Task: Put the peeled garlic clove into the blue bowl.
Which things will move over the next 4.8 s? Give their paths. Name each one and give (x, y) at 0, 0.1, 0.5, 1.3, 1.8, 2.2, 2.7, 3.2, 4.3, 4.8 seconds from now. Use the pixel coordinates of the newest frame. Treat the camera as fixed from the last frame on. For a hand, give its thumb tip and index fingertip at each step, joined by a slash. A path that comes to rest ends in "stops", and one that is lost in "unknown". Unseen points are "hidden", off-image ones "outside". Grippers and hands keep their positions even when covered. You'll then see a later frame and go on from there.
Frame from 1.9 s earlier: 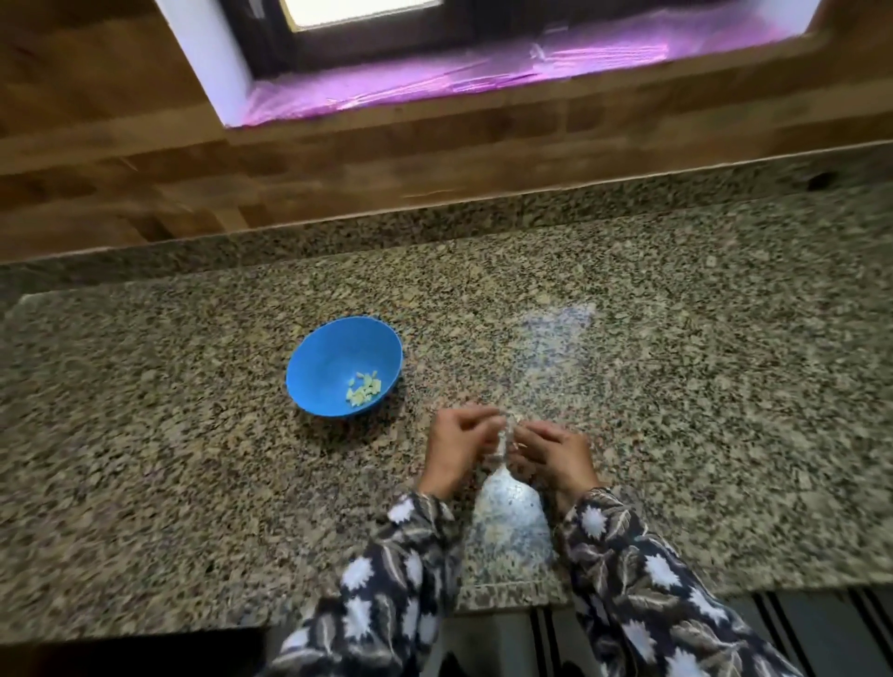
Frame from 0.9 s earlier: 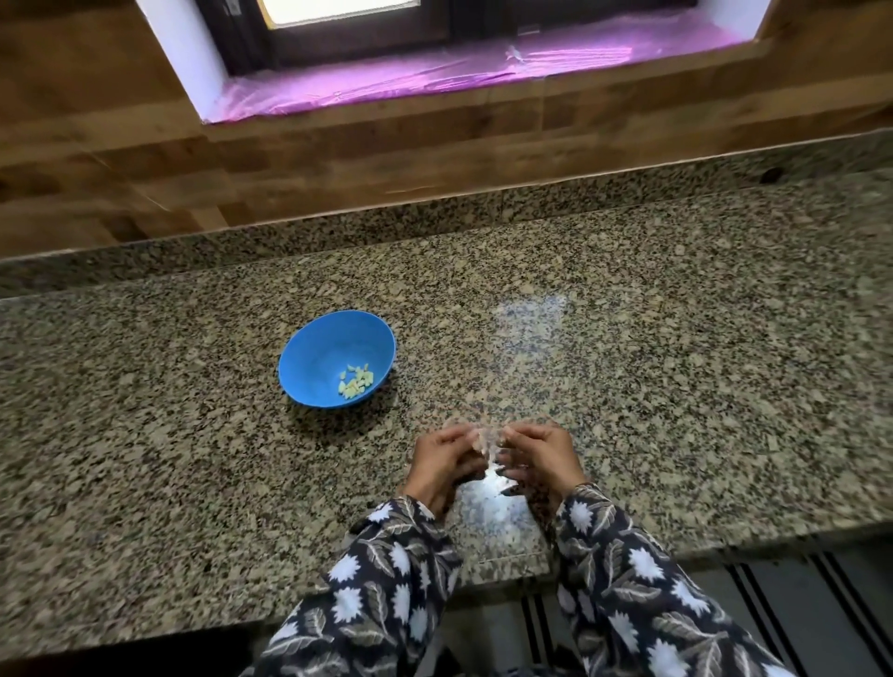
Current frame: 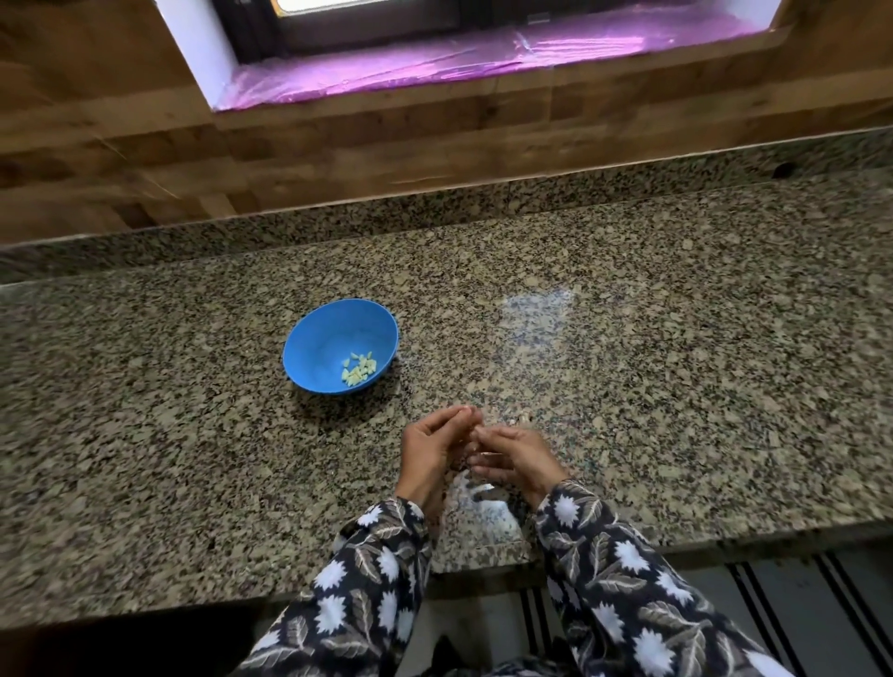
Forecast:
garlic bulb remnant with dry stem and skin: (474, 438) hidden hidden hidden hidden hidden (527, 430) stops
small pale garlic clove: hidden hidden hidden hidden (464, 435) (466, 443) (465, 440) (465, 447) (468, 445) (374, 436)
left hand: (473, 415)/(475, 408) (456, 417)/(449, 413) (460, 449)/(457, 445) (468, 444)/(459, 443) (460, 440)/(463, 434) (459, 441)/(462, 437) (457, 437)/(459, 432) (459, 448)/(463, 454) (465, 451)/(463, 437) (378, 446)/(376, 434)
right hand: (474, 435)/(466, 438) (478, 440)/(470, 441) (498, 430)/(493, 432) (493, 438)/(486, 423) (470, 437)/(464, 429) (466, 448)/(461, 446) (466, 444)/(456, 448) (472, 450)/(471, 446) (475, 458)/(469, 450) (493, 440)/(493, 447)

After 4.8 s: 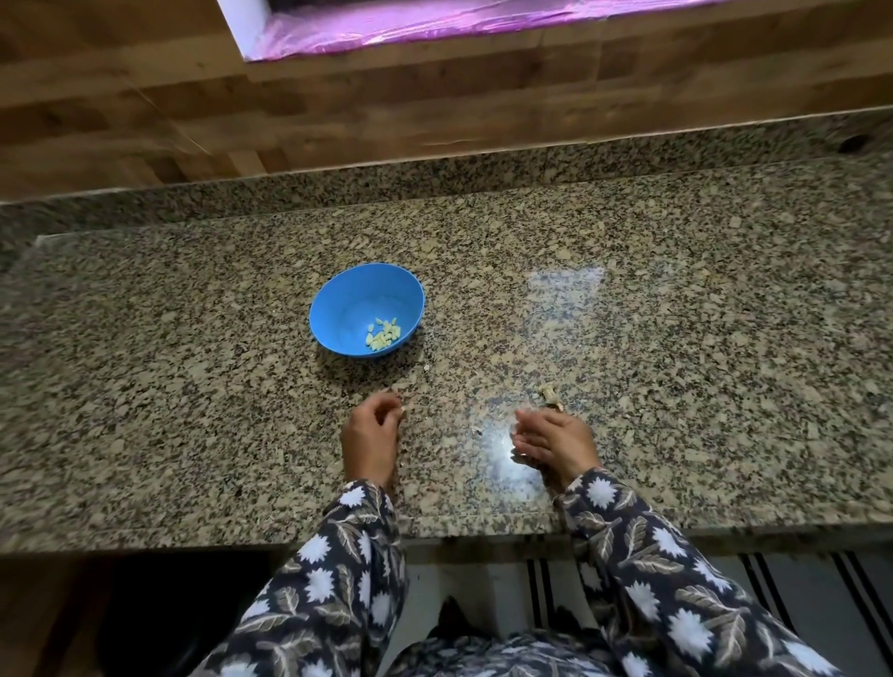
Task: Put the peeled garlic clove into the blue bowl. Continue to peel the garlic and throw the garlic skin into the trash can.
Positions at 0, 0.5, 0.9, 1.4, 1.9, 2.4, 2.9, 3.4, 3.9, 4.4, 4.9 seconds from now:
bits of papery garlic skin: hidden hidden hidden hidden hidden (340, 477) outside outside (99, 673) hidden hidden
left hand: (400, 411)/(398, 399) (453, 355)/(424, 338) (475, 424)/(453, 384) (557, 454)/(564, 418) (414, 496)/(434, 480) (339, 475)/(343, 466) outside outside outside (113, 666)/(112, 659) outside
right hand: (515, 412)/(515, 419) (562, 434)/(563, 433) (568, 429)/(567, 429) (576, 435)/(579, 434) (488, 443)/(490, 441) (382, 476)/(380, 476) outside outside (72, 662)/(114, 639) (123, 629)/(126, 633) (24, 655)/(13, 656)

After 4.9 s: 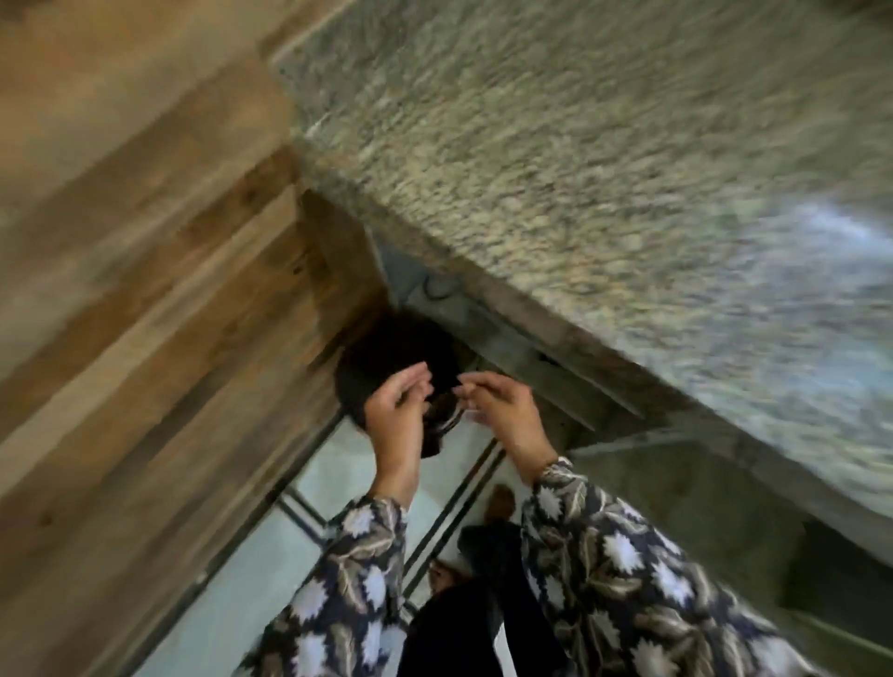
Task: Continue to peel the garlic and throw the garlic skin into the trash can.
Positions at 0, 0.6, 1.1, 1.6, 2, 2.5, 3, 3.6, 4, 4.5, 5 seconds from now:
left hand: (423, 385)/(429, 365) outside outside outside outside outside outside outside outside outside outside
right hand: (467, 389)/(456, 381) outside outside outside outside outside outside outside outside outside outside

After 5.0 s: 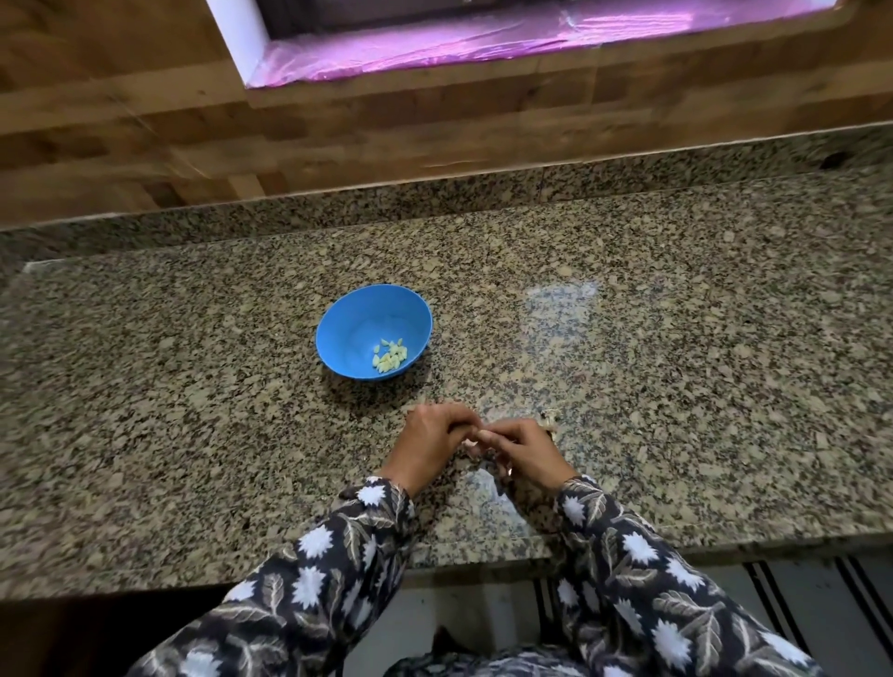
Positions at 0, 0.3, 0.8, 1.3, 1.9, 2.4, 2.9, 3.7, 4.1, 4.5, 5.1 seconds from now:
left hand: (476, 421)/(481, 419) (480, 436)/(471, 446) (470, 428)/(468, 441) (463, 430)/(468, 437) (471, 434)/(474, 431) (466, 434)/(469, 439) (480, 449)/(477, 431) (466, 439)/(468, 430) (465, 437)/(466, 431) (461, 437)/(466, 432) (464, 435)/(465, 425)
right hand: (475, 436)/(468, 437) (478, 448)/(472, 455) (473, 431)/(470, 448) (467, 431)/(464, 445) (476, 431)/(474, 437) (485, 424)/(480, 431) (479, 453)/(476, 443) (478, 445)/(472, 443) (473, 439)/(469, 429) stops

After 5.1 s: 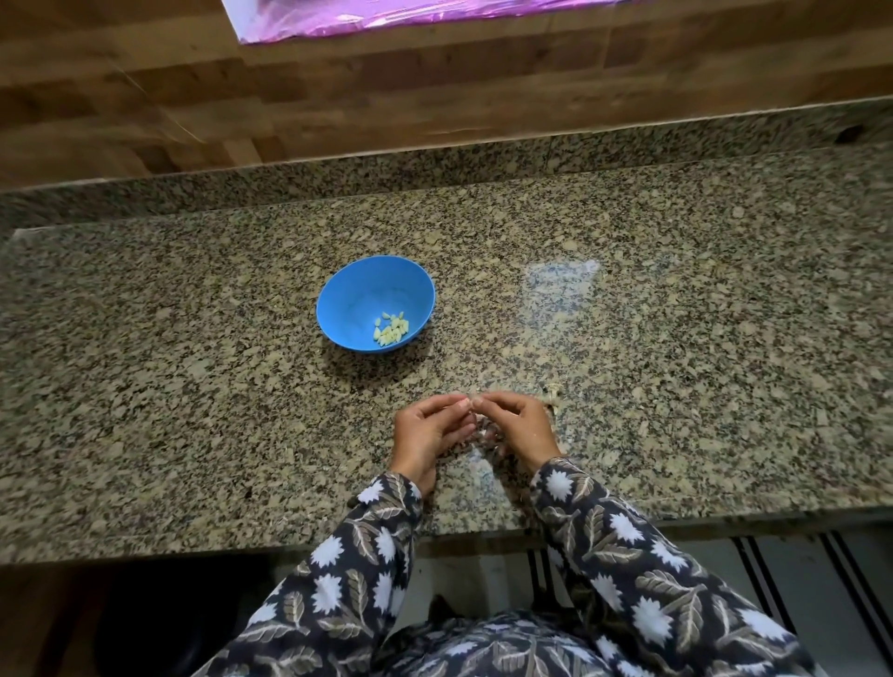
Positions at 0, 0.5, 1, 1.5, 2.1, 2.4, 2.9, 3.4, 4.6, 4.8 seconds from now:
garlic bulb remnant with dry stem and skin: (550, 396) (550, 396) (550, 396) (550, 396) (555, 393) (557, 392) (587, 401) (566, 413) (702, 462) (773, 491)
small pale garlic clove: (472, 403) (474, 397) (471, 399) (471, 407) (380, 401) (383, 409) stops
left hand: (467, 408)/(468, 398) (465, 398)/(470, 386) (462, 401)/(474, 399) (465, 409)/(474, 413) (377, 407)/(374, 388) (474, 436)/(432, 393) (532, 438)/(545, 414) (479, 431)/(483, 420) (640, 432)/(614, 375) (742, 453)/(737, 408)
right hand: (475, 405)/(469, 401) (478, 402)/(473, 396) (485, 399)/(477, 401) (472, 402)/(474, 403) (525, 402)/(522, 382) (544, 401)/(563, 364) (585, 398)/(583, 374) (569, 392)/(559, 387) (717, 427)/(709, 440) (793, 453)/(779, 466)

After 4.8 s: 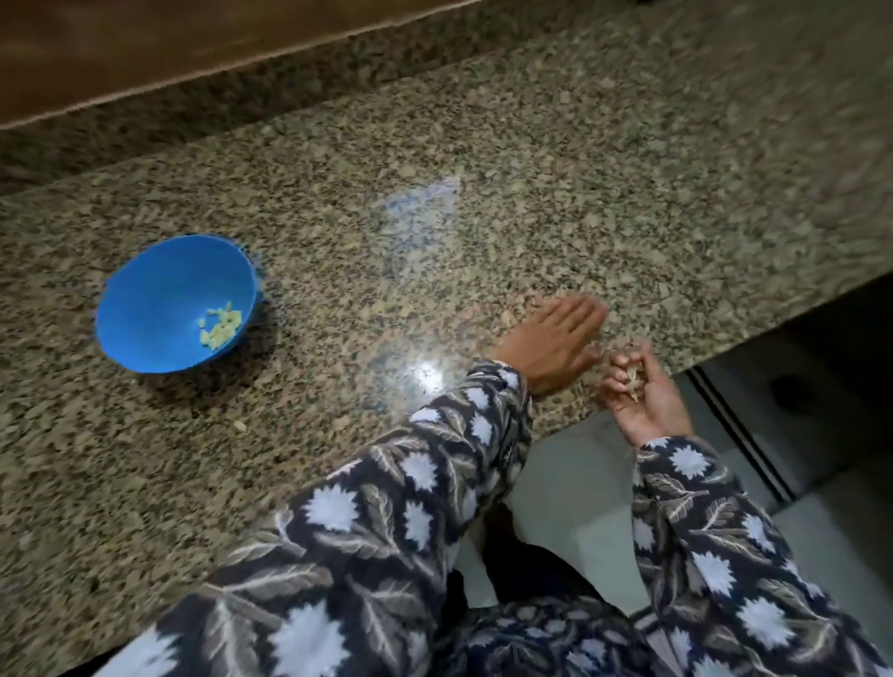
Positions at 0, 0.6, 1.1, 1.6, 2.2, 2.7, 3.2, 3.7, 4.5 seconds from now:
garlic bulb remnant with dry stem and skin: (633, 380) (445, 393) (302, 461) (239, 518) (173, 621) (302, 486) (327, 497) (306, 560) (338, 605)
left hand: (605, 349)/(596, 305) (315, 503)/(342, 484) (238, 556)/(236, 532) (103, 599)/(89, 596) (9, 638)/(15, 592) (175, 520)/(175, 455) (151, 604)/(210, 512) (201, 611)/(289, 520) (339, 507)/(380, 490)
right hand: (644, 338)/(634, 355) (431, 339)/(445, 377) (283, 421)/(316, 429) (212, 481)/(224, 504) (177, 557)/(163, 588) (320, 430)/(307, 465) (359, 441)/(334, 471) (352, 510)/(315, 539) (381, 565)/(350, 588)

